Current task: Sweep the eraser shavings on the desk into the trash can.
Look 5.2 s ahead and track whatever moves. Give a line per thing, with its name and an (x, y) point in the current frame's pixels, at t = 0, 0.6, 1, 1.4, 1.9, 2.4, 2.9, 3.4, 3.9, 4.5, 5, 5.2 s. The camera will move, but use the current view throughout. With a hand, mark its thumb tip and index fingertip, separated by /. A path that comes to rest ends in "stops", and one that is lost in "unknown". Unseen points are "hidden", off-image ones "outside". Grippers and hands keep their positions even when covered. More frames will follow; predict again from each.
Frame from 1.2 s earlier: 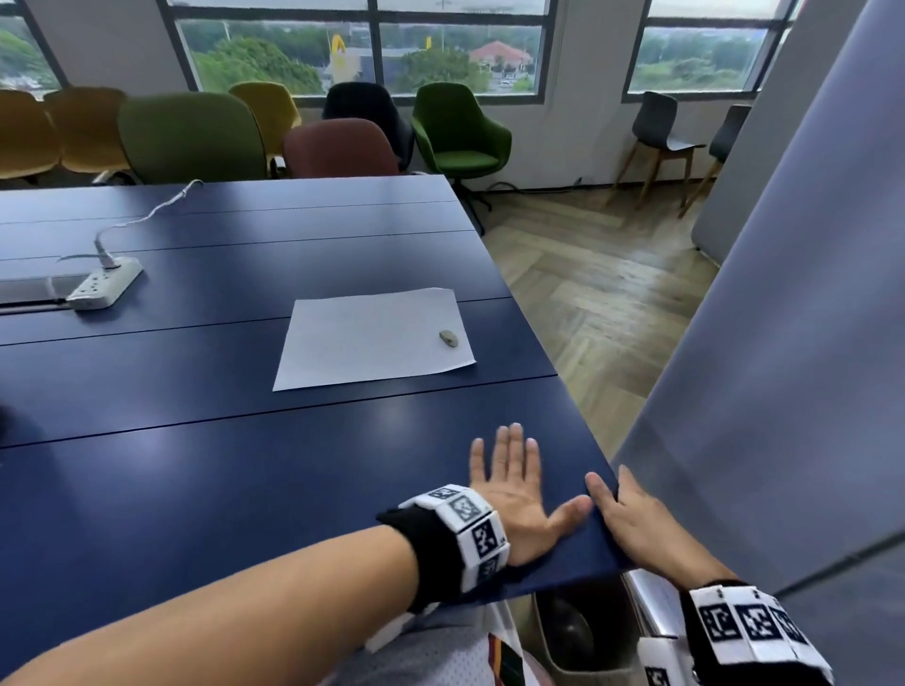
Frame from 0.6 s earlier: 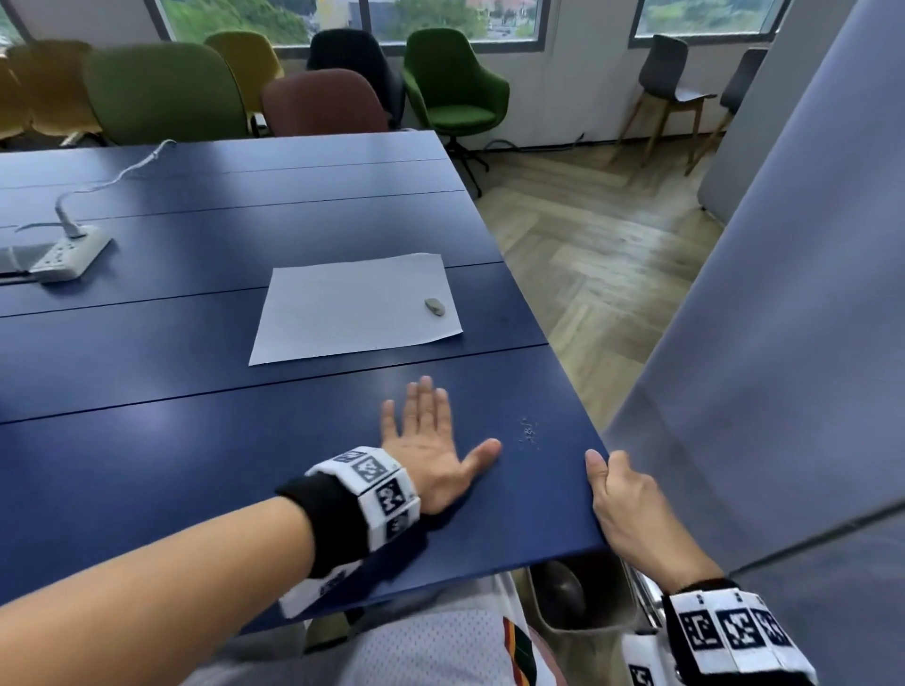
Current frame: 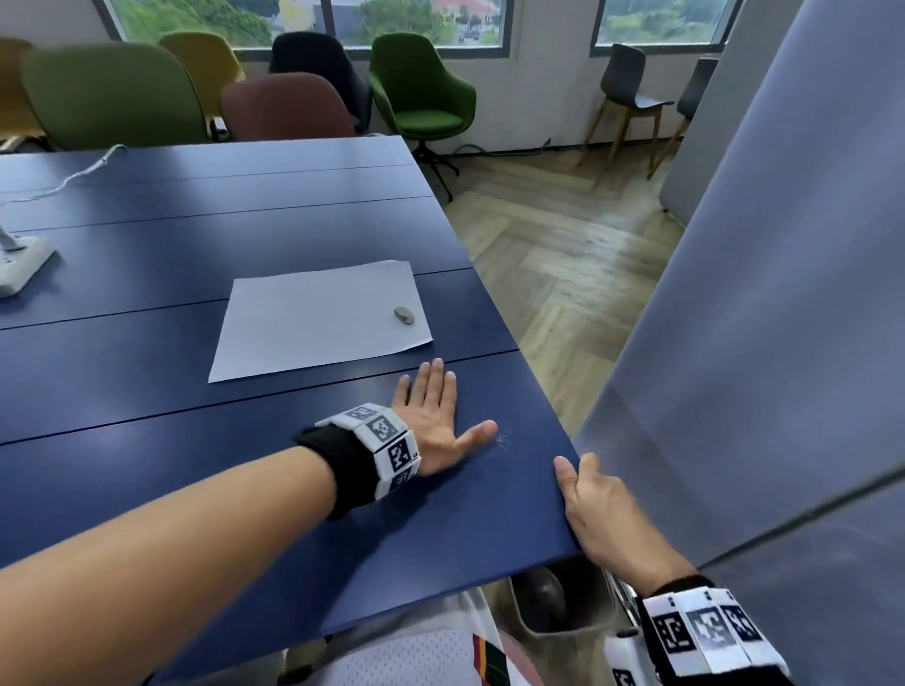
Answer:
brown plastic trash can: (563, 598) (563, 598) (563, 598) (563, 598) (563, 598) (563, 598) (568, 568) (605, 521) (636, 503) (638, 486) (641, 504) (635, 507)
left hand: (491, 430)/(449, 375) (456, 472)/(379, 422) (486, 435)/(422, 388) (557, 476)/(466, 418) (532, 509)/(472, 391) (544, 515)/(497, 383) (550, 514)/(502, 381) (537, 475)/(471, 383) (624, 464)/(549, 407) (541, 460)/(480, 403) (530, 388)/(481, 352) (496, 408)/(435, 364)
right hand: (558, 457)/(575, 487) (569, 458)/(576, 481) (562, 458)/(577, 488) (560, 459)/(576, 486) (634, 468)/(638, 487) (607, 571)/(620, 580) (590, 588)/(597, 593) (649, 522)/(659, 510) (692, 505)/(719, 502) (704, 499)/(728, 493) (709, 522)/(736, 515) (704, 526)/(731, 519)

